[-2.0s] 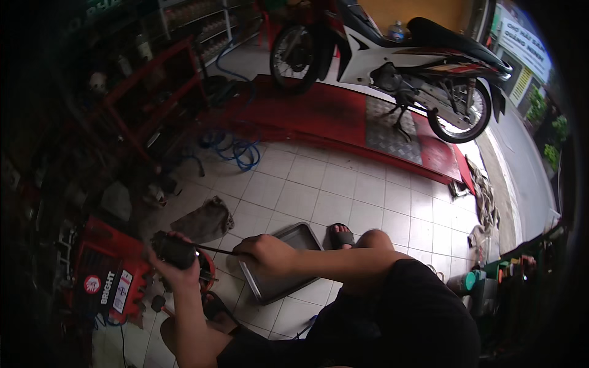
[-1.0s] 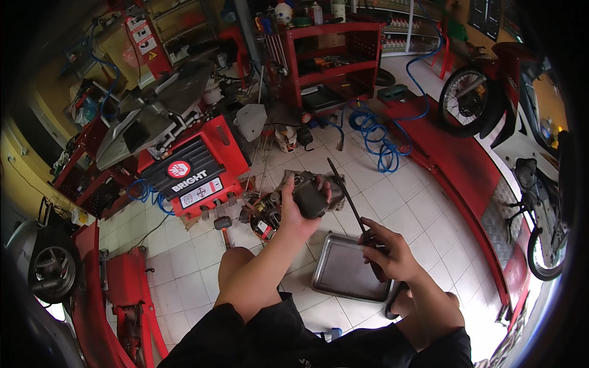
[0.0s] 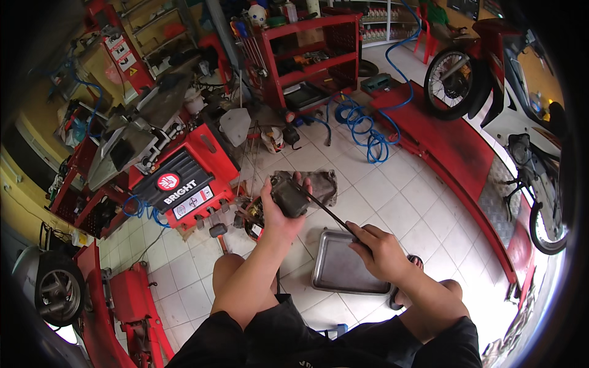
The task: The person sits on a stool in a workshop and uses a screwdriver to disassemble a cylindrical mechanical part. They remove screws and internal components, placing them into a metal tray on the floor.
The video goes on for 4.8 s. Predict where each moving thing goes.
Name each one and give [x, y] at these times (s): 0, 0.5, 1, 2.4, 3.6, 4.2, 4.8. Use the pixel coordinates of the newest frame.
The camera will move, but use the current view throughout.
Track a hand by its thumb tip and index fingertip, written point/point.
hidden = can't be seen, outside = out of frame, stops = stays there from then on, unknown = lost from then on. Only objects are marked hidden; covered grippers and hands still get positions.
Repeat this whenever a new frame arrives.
dark cylindrical starter motor: [288, 198] [288, 196] [288, 195] [290, 204] [287, 205] [280, 203] [298, 206]
long screwdriver with red and black handle: [346, 227] [346, 229] [346, 226] [346, 238] [338, 242] [334, 233] [346, 238]
left hand: [266, 178]/[289, 174] [261, 178]/[288, 173] [264, 179]/[294, 177] [268, 191]/[294, 186] [268, 190]/[290, 182] [265, 192]/[285, 181] [276, 189]/[301, 186]
right hand: [354, 246]/[350, 223] [352, 248]/[349, 225] [354, 246]/[349, 223] [354, 258]/[349, 235] [343, 253]/[337, 254] [340, 244]/[335, 237] [353, 247]/[347, 246]

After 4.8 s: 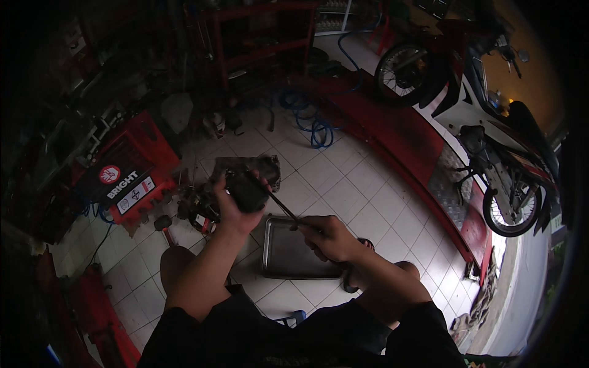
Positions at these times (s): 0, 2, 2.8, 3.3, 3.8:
dark cylindrical starter motor: [245, 190] [247, 203] [285, 221] [268, 255] [284, 248]
long screwdriver with red and black handle: [297, 222] hidden [346, 191] [379, 181] [419, 207]
left hand: [221, 173]/[247, 169] [231, 175]/[255, 176] [278, 194]/[289, 208] [280, 243]/[278, 245] [288, 257]/[281, 244]

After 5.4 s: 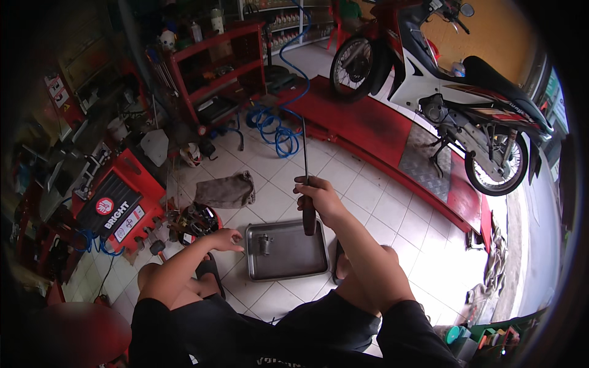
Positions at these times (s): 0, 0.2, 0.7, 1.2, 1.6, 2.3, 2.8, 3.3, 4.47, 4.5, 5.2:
long screwdriver with red and black handle: [306, 182] [288, 195] [279, 202] [274, 197] [266, 201] [261, 204] [259, 204] [261, 203] [273, 197] [274, 198] [279, 196]
left hand: [241, 251]/[239, 238] [238, 259]/[237, 240] [249, 271]/[248, 248] [233, 262]/[238, 243] [242, 261]/[248, 242] [245, 263]/[247, 243] [247, 265]/[251, 244] [245, 265]/[251, 247] [238, 265]/[244, 243] [238, 265]/[243, 244] [244, 267]/[245, 250]
right hand: [298, 186]/[295, 182] [283, 202]/[279, 199] [273, 209]/[269, 209] [274, 207]/[267, 204] [261, 210]/[257, 211] [259, 215]/[255, 215] [257, 214]/[252, 213] [258, 212]/[253, 213] [271, 205]/[266, 207] [272, 204]/[267, 206] [276, 206]/[272, 206]

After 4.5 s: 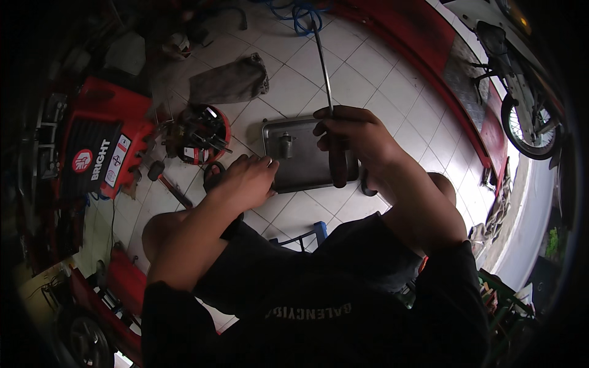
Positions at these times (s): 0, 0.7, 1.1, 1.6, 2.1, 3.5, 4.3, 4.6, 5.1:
long screwdriver with red and black handle: [331, 109] [341, 107] [327, 120] [326, 121] [322, 124] [367, 81] [439, 116] [429, 107] [400, 96]
left hand: [270, 194]/[274, 163] [277, 195]/[277, 170] [279, 198]/[281, 171] [281, 198]/[281, 175] [280, 199]/[280, 177] [282, 189]/[281, 171] [289, 169]/[272, 158] [297, 158]/[272, 154] [298, 151]/[278, 153]
right hand: [331, 121]/[318, 119] [339, 125]/[327, 121] [329, 139]/[317, 136] [329, 138]/[317, 136] [325, 141]/[312, 138] [367, 88]/[347, 83] [442, 122]/[418, 123] [430, 112]/[407, 116] [402, 99]/[380, 106]

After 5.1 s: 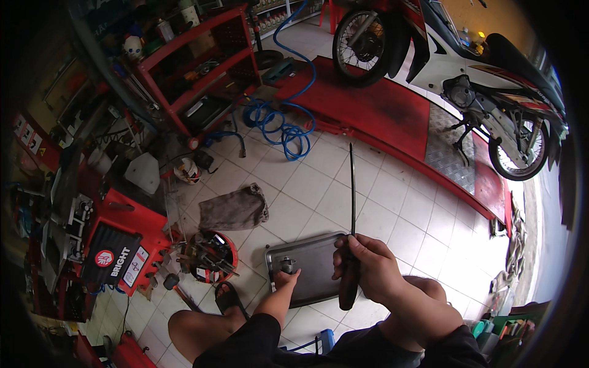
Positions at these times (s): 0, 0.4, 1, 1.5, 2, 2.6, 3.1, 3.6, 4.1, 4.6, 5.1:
dark cylindrical starter motor: [288, 266] [286, 268] [197, 236] [224, 260] [255, 266] [221, 259] [221, 263] [221, 263] [224, 257] [215, 264] [217, 266]
long screwdriver with red and black handle: [352, 234] [354, 230] [301, 258] [296, 274] [298, 263] [277, 284] [270, 288] [273, 287] [270, 288] [260, 291] [262, 292]
left hand: [298, 271]/[281, 273] [295, 268]/[290, 273] [201, 230]/[214, 227] [221, 252]/[236, 247] [258, 263]/[270, 255] [206, 230]/[214, 233] [207, 232]/[214, 235] [206, 231]/[212, 234] [202, 229]/[214, 230] [193, 235]/[206, 236] [194, 236]/[209, 236]
right hand: [352, 237]/[336, 246] [351, 234]/[338, 241] [302, 272]/[296, 270] [275, 291]/[285, 277] [270, 279]/[279, 270] [278, 292]/[276, 291] [277, 292]/[272, 294] [277, 293]/[277, 297] [278, 298]/[275, 294] [259, 300]/[256, 297] [262, 300]/[262, 298]

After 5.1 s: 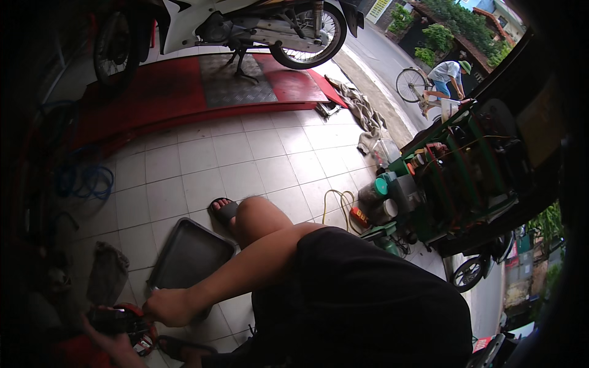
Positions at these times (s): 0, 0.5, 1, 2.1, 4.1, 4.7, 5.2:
dark cylindrical starter motor: [112, 320] [109, 320] [112, 320] [118, 318] [145, 317] stops
long screwdriver with red and black handle: [150, 312] [145, 315] [148, 312] [150, 297] [196, 337] [194, 335] [193, 340]
left hand: [83, 312]/[91, 302] [84, 314]/[89, 312] [86, 314]/[91, 313] [92, 311]/[98, 309] [121, 302]/[127, 300] [120, 298]/[125, 298] [121, 297]/[126, 298]
right hand: [155, 318]/[157, 316] [152, 316]/[155, 316] [153, 313]/[158, 315] [155, 300]/[159, 296] [184, 344]/[184, 339] [180, 339]/[180, 334] [179, 340]/[175, 337]

